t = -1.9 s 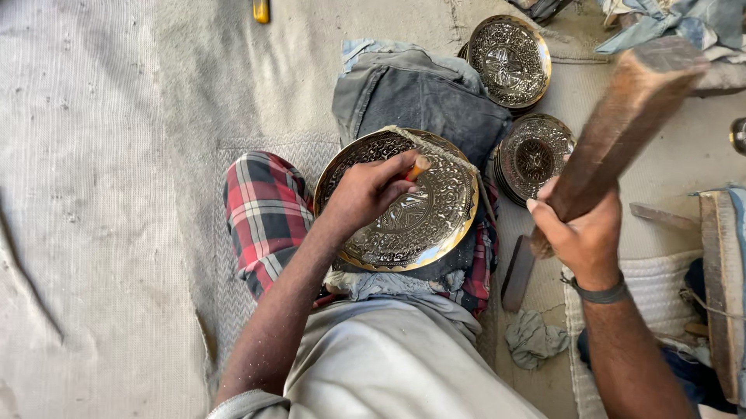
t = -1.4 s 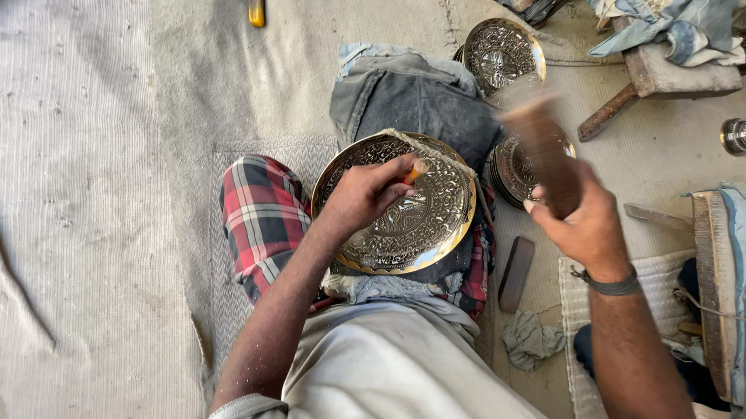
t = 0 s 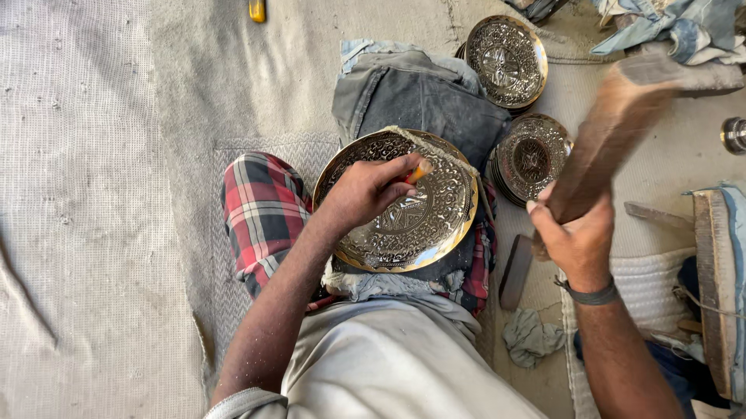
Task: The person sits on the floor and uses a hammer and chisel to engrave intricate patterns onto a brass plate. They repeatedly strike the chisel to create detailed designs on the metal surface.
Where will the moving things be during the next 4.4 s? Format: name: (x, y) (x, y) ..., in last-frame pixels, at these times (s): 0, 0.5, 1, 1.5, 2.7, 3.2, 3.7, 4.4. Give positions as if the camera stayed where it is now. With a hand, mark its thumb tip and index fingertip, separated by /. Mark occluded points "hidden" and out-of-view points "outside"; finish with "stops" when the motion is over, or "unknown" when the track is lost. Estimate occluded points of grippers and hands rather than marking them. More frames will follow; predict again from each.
wooden block mallet: (600, 151) (498, 181) (489, 208) (499, 193) (537, 164) (528, 136) (508, 133) (521, 173)
small chisel with yellow and red handle: (414, 175) (300, 123) (358, 133) (392, 175) hidden (393, 174) (393, 173) hidden
left hand: (415, 194)/(421, 160) (313, 122)/(283, 96) (377, 148)/(351, 118) (402, 187)/(386, 165) (398, 186)/(389, 177) (400, 186)/(388, 178) (401, 184)/(390, 166) (404, 185)/(393, 178)
right hand: (525, 209)/(546, 183) (465, 219)/(485, 200) (457, 240)/(478, 213) (517, 225)/(533, 180) (537, 165)/(522, 122) (544, 176)/(557, 114) (536, 170)/(537, 118) (548, 185)/(534, 139)

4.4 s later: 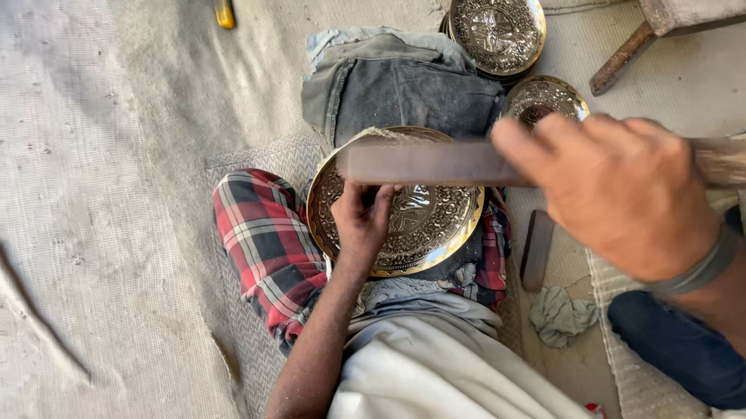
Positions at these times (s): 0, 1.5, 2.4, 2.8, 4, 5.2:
wooden block mallet: (507, 163) (495, 161) (514, 134) (514, 162) (451, 127) (473, 146)
left hand: (390, 182)/(376, 178) (389, 187)/(382, 175) (396, 186)/(386, 168) (395, 187)/(387, 159) (388, 175)/(373, 162) (402, 173)/(387, 163)
right hand: (542, 171)/(516, 123) (539, 175)/(513, 119) (548, 162)/(524, 121) (552, 180)/(538, 128) (495, 179)/(497, 109) (487, 143)/(460, 98)

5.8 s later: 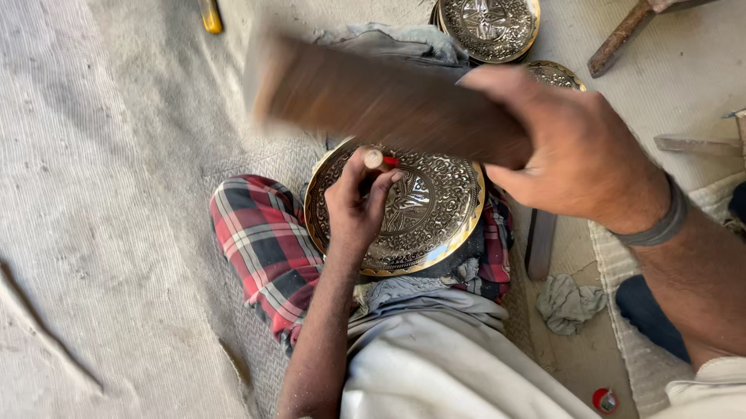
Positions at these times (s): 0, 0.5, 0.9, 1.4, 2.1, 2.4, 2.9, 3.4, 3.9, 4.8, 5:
wooden block mallet: (425, 111) (455, 135) (467, 77) (444, 103) (466, 147) (459, 135) (476, 137) (469, 103) (496, 93) (504, 148) (492, 146)
small chisel with yellow and red handle: (382, 162) (383, 165) (389, 160) (388, 159) (386, 174) (393, 167) (391, 164) (392, 161) (392, 161) (396, 172) (394, 167)
left hand: (393, 173)/(376, 161) (394, 171)/(379, 155) (394, 177)/(381, 154) (395, 175)/(385, 160) (398, 176)/(388, 165) (400, 175)/(390, 160) (399, 176)/(388, 153) (395, 180)/(385, 159) (400, 179)/(386, 153) (402, 178)/(392, 152) (400, 182)/(389, 158)
right hand: (472, 160)/(454, 88) (495, 143)/(465, 87) (486, 159)/(480, 86) (486, 156)/(474, 87) (502, 152)/(469, 107) (500, 161)/(487, 103) (510, 163)/(493, 106) (506, 158)/(488, 99) (519, 161)/(513, 99) (537, 162)/(523, 109) (528, 164)/(528, 107)

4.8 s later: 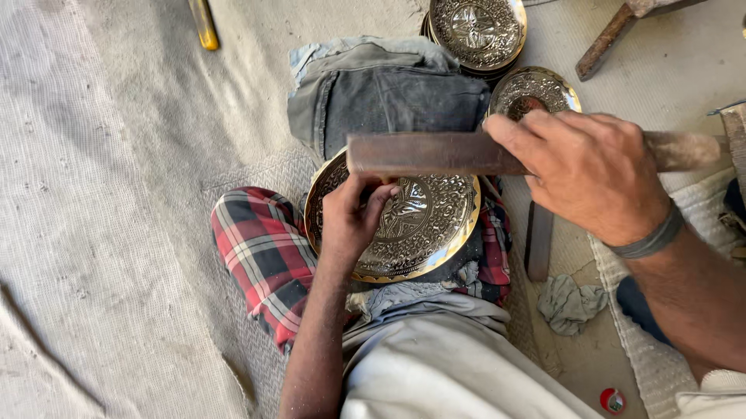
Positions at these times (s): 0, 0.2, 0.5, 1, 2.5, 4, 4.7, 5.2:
left hand: (393, 186)/(382, 161) (392, 190)/(380, 167) (393, 191)/(382, 167) (397, 189)/(384, 167) (392, 189)/(384, 156) (386, 195)/(374, 180) (381, 197)/(369, 185) (381, 196)/(368, 177)
right hand: (523, 165)/(506, 115) (514, 168)/(510, 113) (521, 177)/(502, 124) (530, 177)/(511, 118) (537, 197)/(532, 136) (532, 177)/(495, 125) (520, 166)/(489, 123) (535, 164)/(493, 128)

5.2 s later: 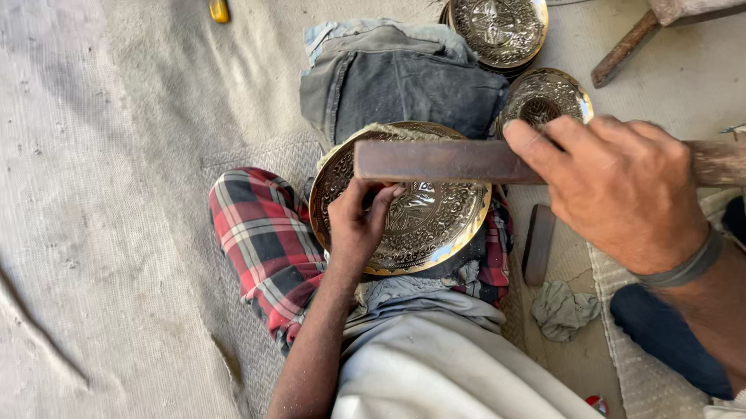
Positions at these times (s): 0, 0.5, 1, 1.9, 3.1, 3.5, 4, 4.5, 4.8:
wooden block mallet: (511, 163) (514, 174) (586, 89) (521, 169) (475, 160) (467, 183) (498, 193) (519, 173) (591, 88)
small chisel with yellow and red handle: hidden hidden (390, 173) hidden (267, 202) (260, 109) (403, 151) (416, 144) (414, 139)
engraved brass plate: (400, 199) (400, 199) (400, 199) (400, 199) (391, 220) (386, 199) (400, 191) stops
left hand: (394, 188)/(382, 167) (396, 191)/(385, 168) (399, 187)/(385, 159) (397, 188)/(387, 155) (268, 195)/(254, 188) (268, 111)/(237, 91) (419, 169)/(399, 137) (420, 165)/(407, 127) (421, 159)/(406, 135)
right hand: (559, 167)/(521, 126) (542, 183)/(520, 134) (532, 174)/(549, 102) (555, 187)/(536, 129) (476, 202)/(488, 172) (457, 226)/(475, 198) (475, 236)/(499, 207) (525, 213)/(556, 163) (549, 155)/(568, 129)

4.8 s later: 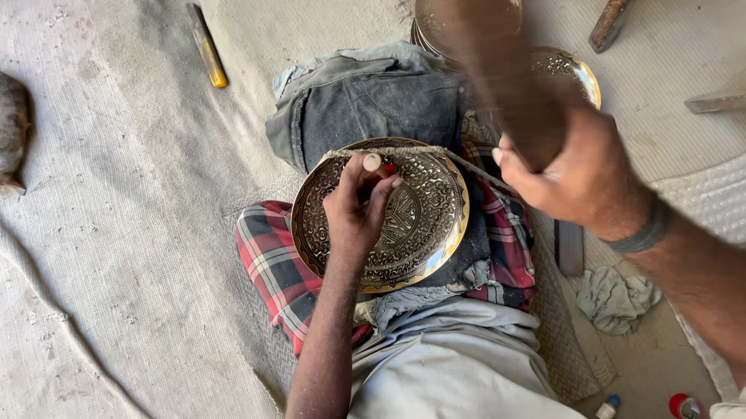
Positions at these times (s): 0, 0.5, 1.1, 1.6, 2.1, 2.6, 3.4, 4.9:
wooden block mallet: (513, 87) (460, 113) (482, 88) (448, 119) (476, 146) (502, 105) (580, 94) (560, 99)
left hand: (391, 183)/(370, 165) (394, 181)/(372, 153) (390, 182)/(374, 156) (396, 178)/(380, 155) (398, 180)/(381, 158) (395, 186)/(381, 157) (399, 189)/(384, 155) (396, 190)/(383, 149)
right hand: (498, 158)/(497, 133) (508, 155)/(495, 97) (506, 160)/(500, 95) (506, 155)/(490, 99) (524, 155)/(503, 115) (507, 159)/(511, 129) (530, 167)/(543, 112) (541, 180)/(541, 121)

